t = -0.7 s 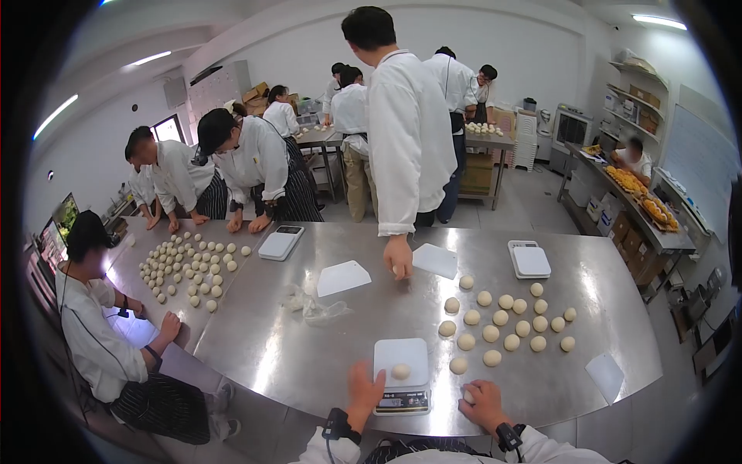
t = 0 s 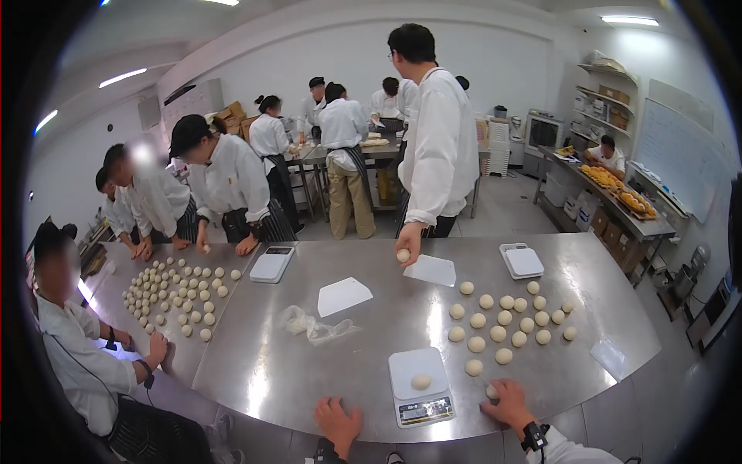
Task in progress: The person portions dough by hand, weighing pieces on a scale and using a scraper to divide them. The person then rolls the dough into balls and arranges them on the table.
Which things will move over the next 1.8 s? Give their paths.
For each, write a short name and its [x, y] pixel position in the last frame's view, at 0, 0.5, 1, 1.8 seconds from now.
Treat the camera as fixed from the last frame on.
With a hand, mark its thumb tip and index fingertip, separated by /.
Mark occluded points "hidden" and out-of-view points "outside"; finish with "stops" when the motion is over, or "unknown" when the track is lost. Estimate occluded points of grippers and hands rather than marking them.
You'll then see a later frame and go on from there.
white dough ball: [421, 380] [421, 380] [421, 380] [372, 372]
white dough ball: [493, 392] [495, 393] [489, 394] [441, 374]
left hand: [354, 410]/[338, 401] [348, 407]/[336, 401] [344, 405]/[335, 399] [381, 378]/[377, 369]
right hand: [489, 399]/[496, 382] [486, 398]/[492, 385] [480, 401]/[489, 381] [432, 382]/[437, 368]

